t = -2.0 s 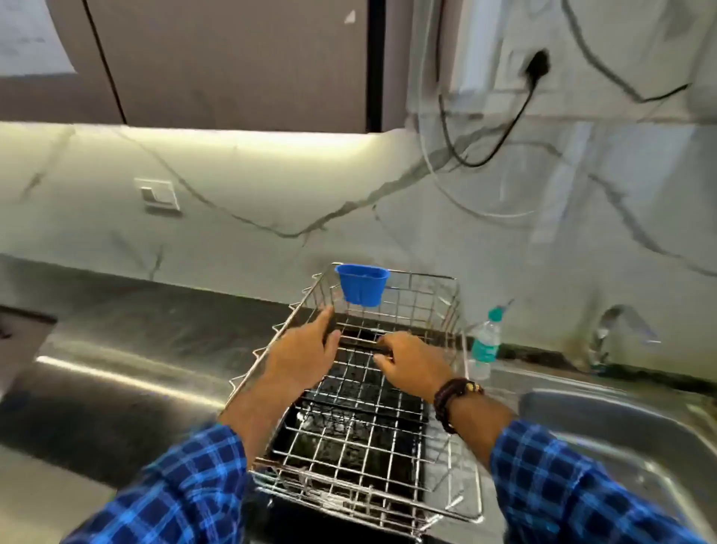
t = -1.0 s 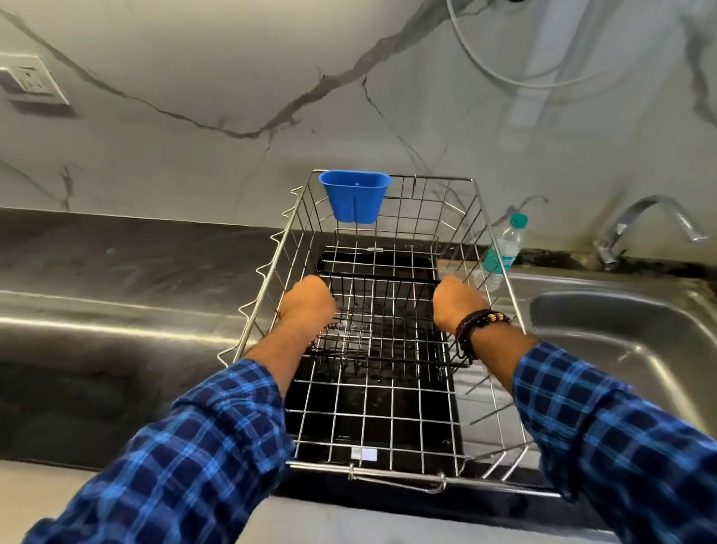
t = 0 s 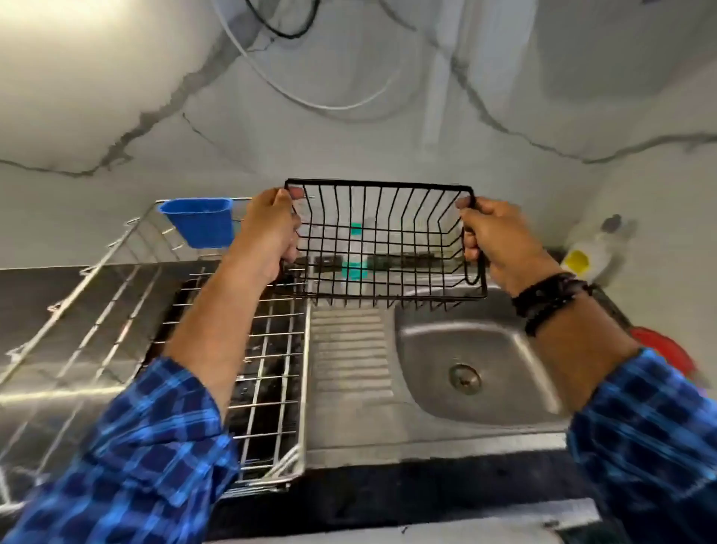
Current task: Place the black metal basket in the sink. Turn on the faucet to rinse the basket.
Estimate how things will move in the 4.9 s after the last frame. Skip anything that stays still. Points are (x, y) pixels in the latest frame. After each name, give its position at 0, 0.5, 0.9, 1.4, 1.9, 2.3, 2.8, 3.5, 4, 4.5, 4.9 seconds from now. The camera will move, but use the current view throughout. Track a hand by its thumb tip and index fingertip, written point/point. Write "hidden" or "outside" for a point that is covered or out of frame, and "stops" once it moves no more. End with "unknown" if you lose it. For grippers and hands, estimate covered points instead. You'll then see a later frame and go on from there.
black wire basket: (383, 242) (484, 311) (491, 342) (480, 358) (482, 351) (489, 343) (489, 343) (489, 343) (489, 343) (482, 334) (480, 333)
left hand: (277, 195)/(301, 193) (408, 286)/(405, 287) (428, 330)/(431, 331) (426, 353)/(425, 347) (423, 351)/(413, 339) (448, 311)/(448, 306) (473, 236)/(459, 237) (438, 267)/(438, 250) (440, 301)/(435, 270) (427, 343)/(429, 350) (429, 345)/(431, 350)
right hand: (462, 212)/(454, 207) (546, 291)/(537, 295) (544, 331)/(535, 333) (525, 341)/(516, 351) (520, 328)/(521, 325) (510, 254)/(500, 255) (546, 363)/(539, 360) (547, 357)/(537, 354) (563, 355)/(554, 352) (563, 354)/(553, 349) (590, 340)/(583, 333)

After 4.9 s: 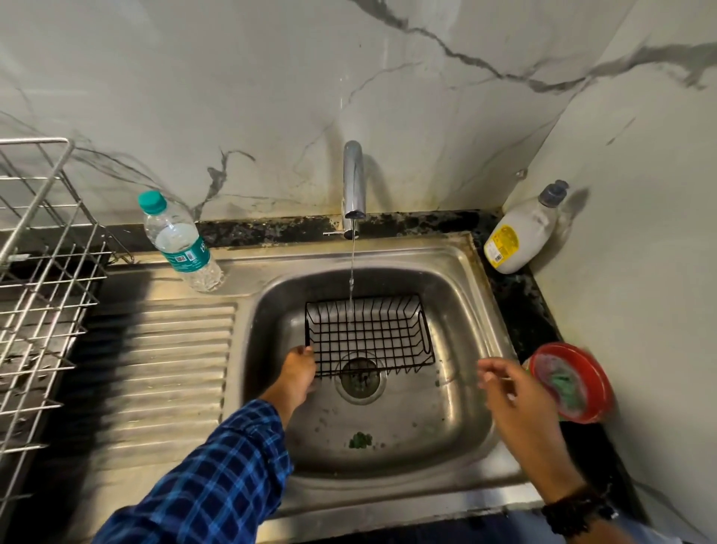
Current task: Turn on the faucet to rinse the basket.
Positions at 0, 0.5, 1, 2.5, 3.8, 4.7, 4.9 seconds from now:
black wire basket: (369, 337) (371, 342) (371, 342) (395, 306) (373, 298) (361, 259) (360, 271)
left hand: (308, 348)/(315, 350) (298, 437)/(306, 428) (295, 416)/(306, 404) (304, 295)/(323, 300) (282, 295)/(300, 291) (255, 257)/(299, 260) (256, 239)/(289, 267)
right hand: (483, 378)/(474, 369) (540, 377)/(534, 367) (544, 386)/(542, 373) (365, 289)/(362, 303) (368, 283)/(355, 290) (414, 317)/(385, 281) (421, 334)/(396, 302)

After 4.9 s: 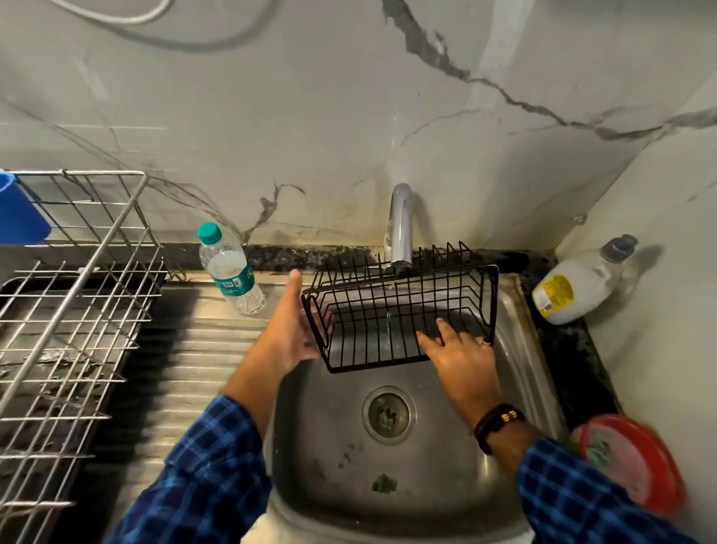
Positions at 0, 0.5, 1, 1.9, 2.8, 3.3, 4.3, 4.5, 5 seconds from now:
black wire basket: (400, 311) (423, 308) (449, 308) (455, 316) (407, 326) (362, 340) (367, 340) (355, 329) (381, 337)
left hand: (301, 273)/(329, 300) (346, 267)/(346, 296) (370, 293)/(371, 292) (356, 271)/(388, 295) (318, 285)/(348, 301) (290, 310)/(279, 314) (291, 330)/(309, 337) (272, 335)/(307, 341) (298, 328)/(325, 346)
right hand: (459, 382)/(433, 344) (447, 354)/(431, 310) (466, 360)/(463, 330) (470, 333)/(463, 338) (456, 274)/(467, 296) (417, 282)/(414, 292) (390, 250)/(396, 256) (404, 276)/(409, 259) (413, 294)/(430, 269)

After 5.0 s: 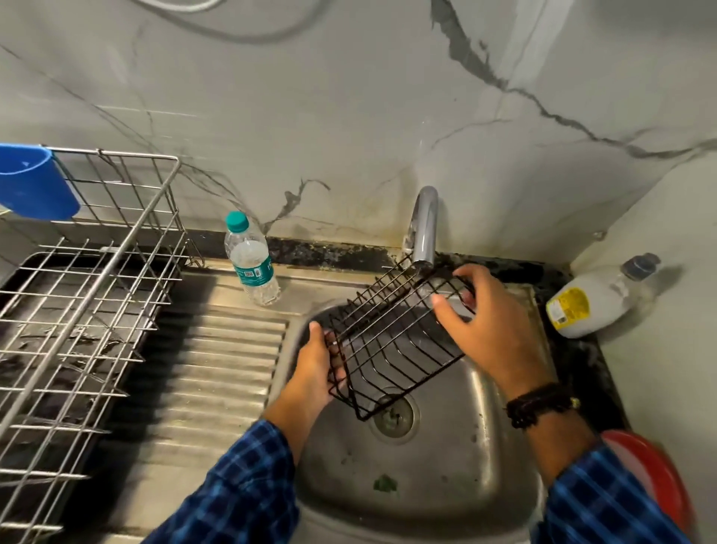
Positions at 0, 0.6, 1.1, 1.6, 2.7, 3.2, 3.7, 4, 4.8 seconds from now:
black wire basket: (399, 337) (465, 338) (433, 351) (414, 340) (417, 360) (403, 329) (423, 315) (411, 327) (455, 318)
left hand: (314, 322)/(340, 342) (431, 263)/(433, 252) (455, 311)/(453, 271) (437, 316)/(437, 267) (380, 363)/(391, 367) (399, 348)/(376, 338) (406, 341)/(392, 326) (361, 344)/(387, 373) (367, 296)/(384, 324)
right hand: (436, 296)/(454, 273) (549, 339)/(520, 361) (482, 379)/(471, 388) (441, 286)/(445, 277) (467, 387)/(468, 362) (472, 344)/(499, 329) (483, 368)/(485, 344) (482, 367)/(483, 341) (528, 344)/(527, 329)

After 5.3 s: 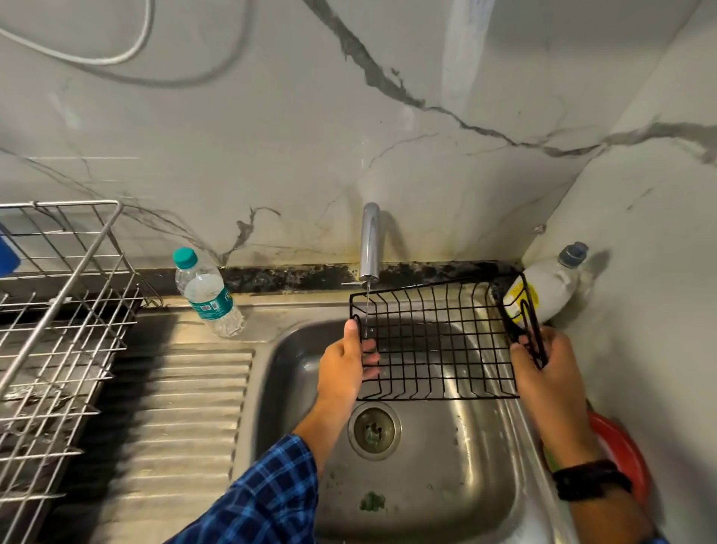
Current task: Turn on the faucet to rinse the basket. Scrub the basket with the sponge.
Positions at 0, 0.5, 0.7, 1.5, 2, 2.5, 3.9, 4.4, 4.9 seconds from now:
black wire basket: (443, 339) (393, 313) (373, 309) (302, 309) (300, 321) (394, 318) (339, 437) (332, 436) (367, 457)
small green sponge: (573, 455) (573, 455) (573, 455) (573, 455) (573, 455) hidden hidden hidden (387, 408)
left hand: (350, 322)/(374, 340) (307, 307)/(321, 302) (283, 304)/(299, 297) (196, 318)/(226, 305) (190, 327)/(222, 332) (281, 297)/(309, 314) (225, 411)/(265, 441) (210, 418)/(235, 468) (270, 420)/(293, 449)
right hand: (518, 342)/(528, 328) (462, 315)/(453, 304) (441, 312)/(429, 304) (371, 310)/(371, 288) (366, 304)/(368, 268) (467, 345)/(451, 295) (575, 452)/(568, 438) (571, 453)/(563, 441) (391, 404)/(385, 400)

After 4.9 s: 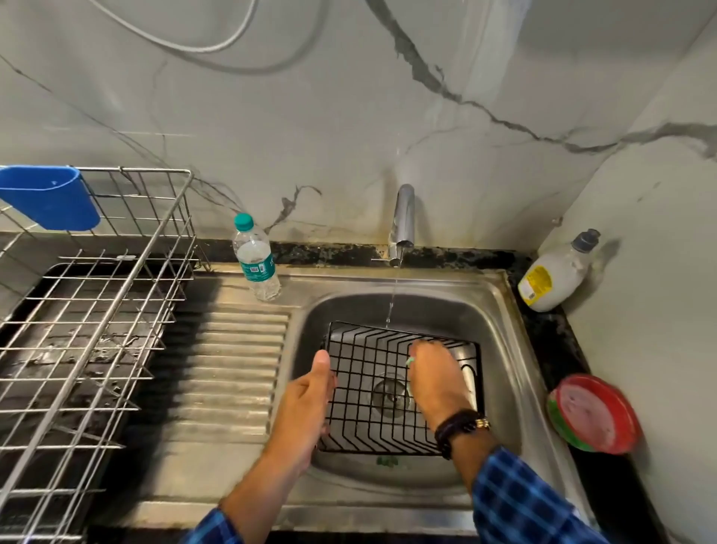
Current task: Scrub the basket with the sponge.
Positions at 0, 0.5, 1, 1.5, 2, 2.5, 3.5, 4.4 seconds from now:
black wire basket: (398, 390) (397, 386) (384, 369) (407, 375) (411, 366) (406, 354) (414, 365) (402, 362)
small green sponge: (411, 362) (426, 365) (425, 390) (394, 406) (382, 387) (436, 376) (359, 332) (361, 371)
left hand: (320, 351)/(333, 383) (312, 357)/(341, 380) (294, 349)/(335, 375) (310, 353)/(338, 390) (317, 346)/(346, 378) (310, 335)/(330, 364) (305, 333)/(320, 382) (294, 340)/(318, 384)
right hand: (415, 359)/(409, 357) (429, 357)/(431, 355) (424, 381)/(423, 376) (400, 410)/(400, 395) (373, 388)/(374, 381) (437, 372)/(439, 365) (354, 334)/(349, 320) (362, 368)/(355, 359)

